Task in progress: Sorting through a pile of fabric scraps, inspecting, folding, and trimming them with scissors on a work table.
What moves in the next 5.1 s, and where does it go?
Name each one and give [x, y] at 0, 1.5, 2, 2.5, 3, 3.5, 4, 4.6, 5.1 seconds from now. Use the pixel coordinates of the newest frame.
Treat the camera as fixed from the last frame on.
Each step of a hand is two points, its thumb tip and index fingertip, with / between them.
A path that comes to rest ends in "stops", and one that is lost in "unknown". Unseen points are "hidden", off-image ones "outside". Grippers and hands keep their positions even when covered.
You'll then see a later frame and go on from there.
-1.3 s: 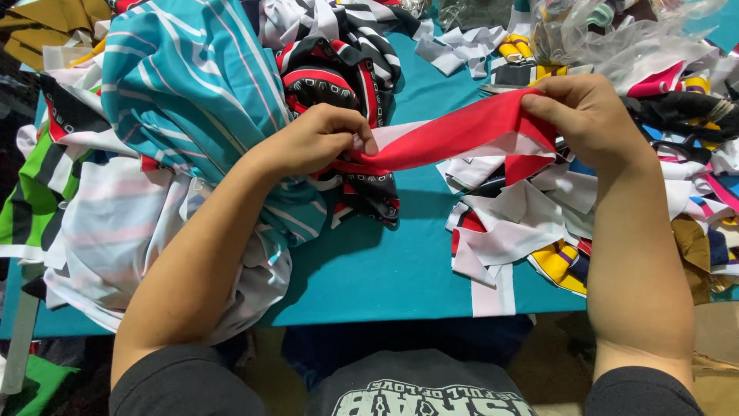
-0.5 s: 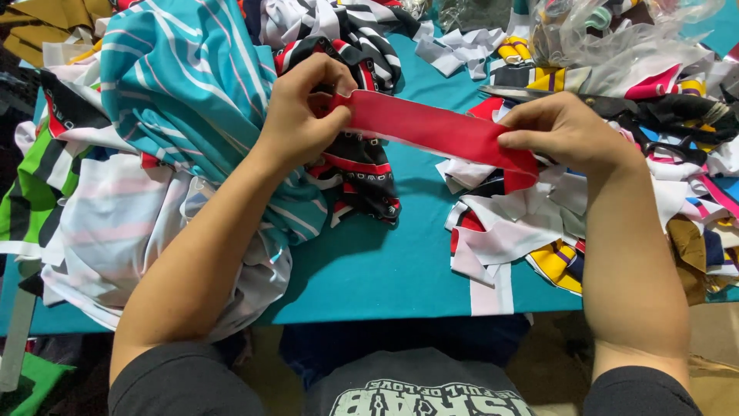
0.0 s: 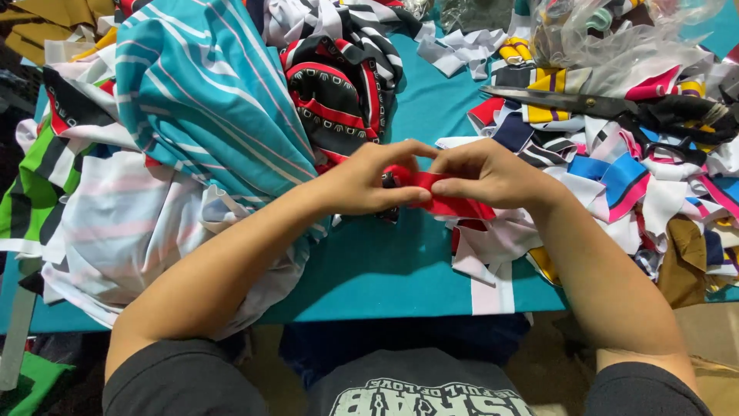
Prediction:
red and white fabric strip: [433, 191] [417, 193] [412, 182] [418, 172] [413, 184] [409, 173] [406, 174] [403, 176] [413, 175]
left hand: [426, 193]/[440, 153] [412, 179]/[417, 172] [404, 157]/[420, 154] [409, 163]/[425, 165] [402, 159]/[427, 160] [401, 169]/[403, 168] [419, 169]/[419, 173] [420, 156]/[429, 151] [420, 165]/[426, 150]
right hand: [434, 187]/[424, 185] [474, 133]/[497, 146] [451, 184]/[433, 117] [440, 191]/[439, 182] [427, 189]/[415, 174] [446, 139]/[446, 134] [437, 155]/[433, 145] [434, 149]/[422, 150] [438, 157]/[445, 154]

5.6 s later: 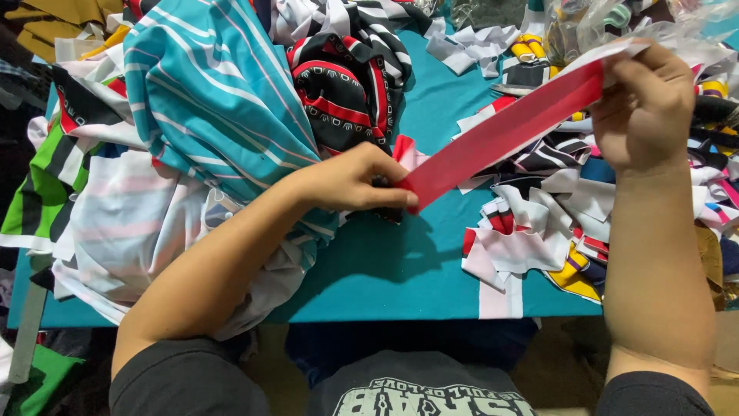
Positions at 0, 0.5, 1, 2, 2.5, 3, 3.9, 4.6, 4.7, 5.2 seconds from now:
red and white fabric strip: [502, 129] [480, 129] [446, 157] [428, 125] [456, 129] [454, 143] [452, 140] [549, 165] [551, 157] [546, 157]
left hand: [412, 203]/[417, 206] [332, 177]/[328, 178] [278, 162]/[272, 166] [321, 131]/[312, 101] [293, 126]/[287, 105] [292, 119]/[280, 122] [285, 129]/[279, 115] [550, 191]/[566, 83] [567, 195]/[575, 155] [436, 199]/[447, 200]
right hand: [612, 63]/[608, 61] [651, 64]/[644, 69] [629, 130]/[625, 133] [553, 18]/[558, 6] [619, 110]/[619, 114] [623, 136]/[621, 132] [618, 137]/[621, 131] [621, 152]/[610, 144] [632, 135]/[622, 125] [700, 112]/[706, 86]

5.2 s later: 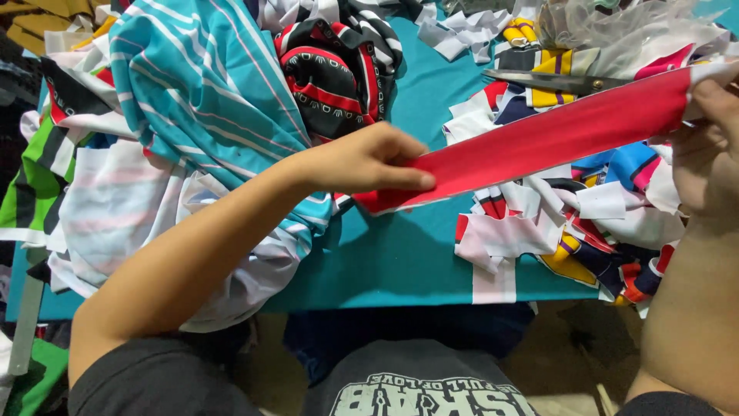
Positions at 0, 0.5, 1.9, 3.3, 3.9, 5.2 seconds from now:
red and white fabric strip: [537, 141] [507, 117] [485, 147] [384, 150] stops
left hand: [425, 183]/[438, 185] [325, 148]/[334, 153] [368, 130]/[369, 113] [377, 136]/[373, 112] stops
right hand: [692, 93]/[698, 66] [694, 89]/[693, 73] [603, 65]/[600, 55] [389, 130]/[379, 135] [379, 133]/[384, 114] [388, 134]/[380, 114]

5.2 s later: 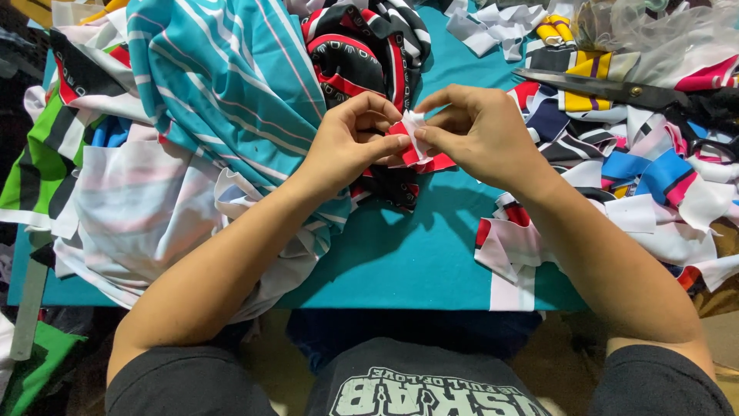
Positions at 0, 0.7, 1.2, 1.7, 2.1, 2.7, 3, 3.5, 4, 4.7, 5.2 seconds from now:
red and white fabric strip: [416, 146] [410, 148] [414, 144] [408, 151] [411, 153] [410, 149] [414, 148] [425, 150] [469, 122] [471, 145] [477, 141]
left hand: [408, 139]/[403, 114] [408, 140]/[403, 115] [407, 138]/[402, 117] [409, 140]/[407, 122] [414, 148]/[413, 123] [407, 137]/[401, 118] [401, 132]/[409, 113] [410, 140]/[408, 87] [448, 146]/[456, 136] [420, 165]/[415, 147] [423, 156]/[421, 141]
right hand: [421, 133]/[414, 111] [419, 129]/[411, 131] [423, 123]/[415, 131] [411, 135]/[405, 142] [407, 134]/[406, 142] [414, 133]/[408, 136] [409, 137]/[413, 140] [440, 127]/[431, 131] [530, 96]/[520, 88] [544, 139]/[537, 125] [542, 144]/[539, 130]

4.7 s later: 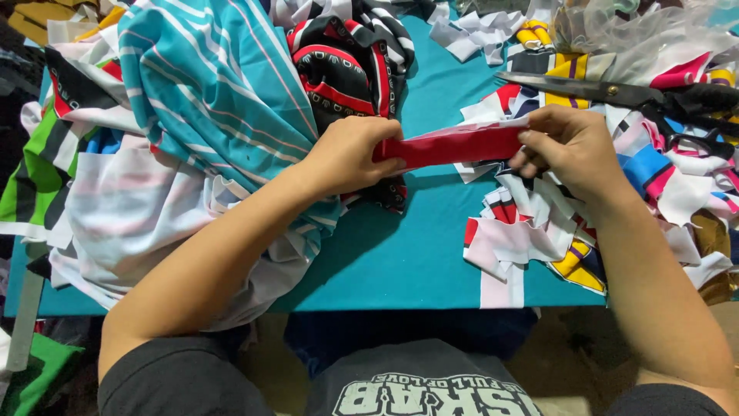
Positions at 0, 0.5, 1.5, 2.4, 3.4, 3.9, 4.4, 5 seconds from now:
red and white fabric strip: [453, 144] [458, 140] [478, 137] [436, 153] [423, 156] [416, 158] [444, 173] [442, 182]
left hand: [404, 165]/[399, 148] [407, 156]/[404, 142] [417, 163]/[419, 152] [415, 131]/[413, 128] [435, 162]/[424, 153] [425, 150]/[425, 154] [430, 163]/[432, 163] [431, 188]/[454, 128]
right hand: [523, 137]/[516, 123] [521, 141]/[518, 128] [553, 120]/[552, 109] [464, 135]/[465, 127] [441, 159]/[431, 151] [430, 163]/[429, 155] [447, 182]/[452, 174] [447, 190]/[438, 176]

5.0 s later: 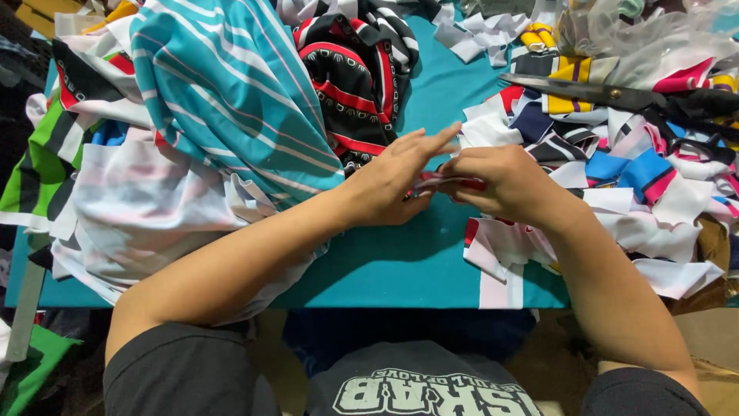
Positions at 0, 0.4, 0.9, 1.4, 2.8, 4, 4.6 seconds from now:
red and white fabric strip: [445, 183] [442, 175] [453, 169] [446, 154] [423, 162] [448, 161] [439, 170]
left hand: [433, 188]/[457, 129] [430, 177]/[433, 169] [431, 169]/[430, 171] [421, 157]/[427, 152] [423, 138]/[432, 160] [439, 188]/[438, 128] [436, 178]/[442, 145]
right hand: [449, 191]/[440, 176] [447, 181]/[441, 168] [463, 183]/[453, 163] [465, 168]/[465, 155] [430, 175]/[430, 162] [454, 161]/[453, 150] [445, 174]/[447, 170]

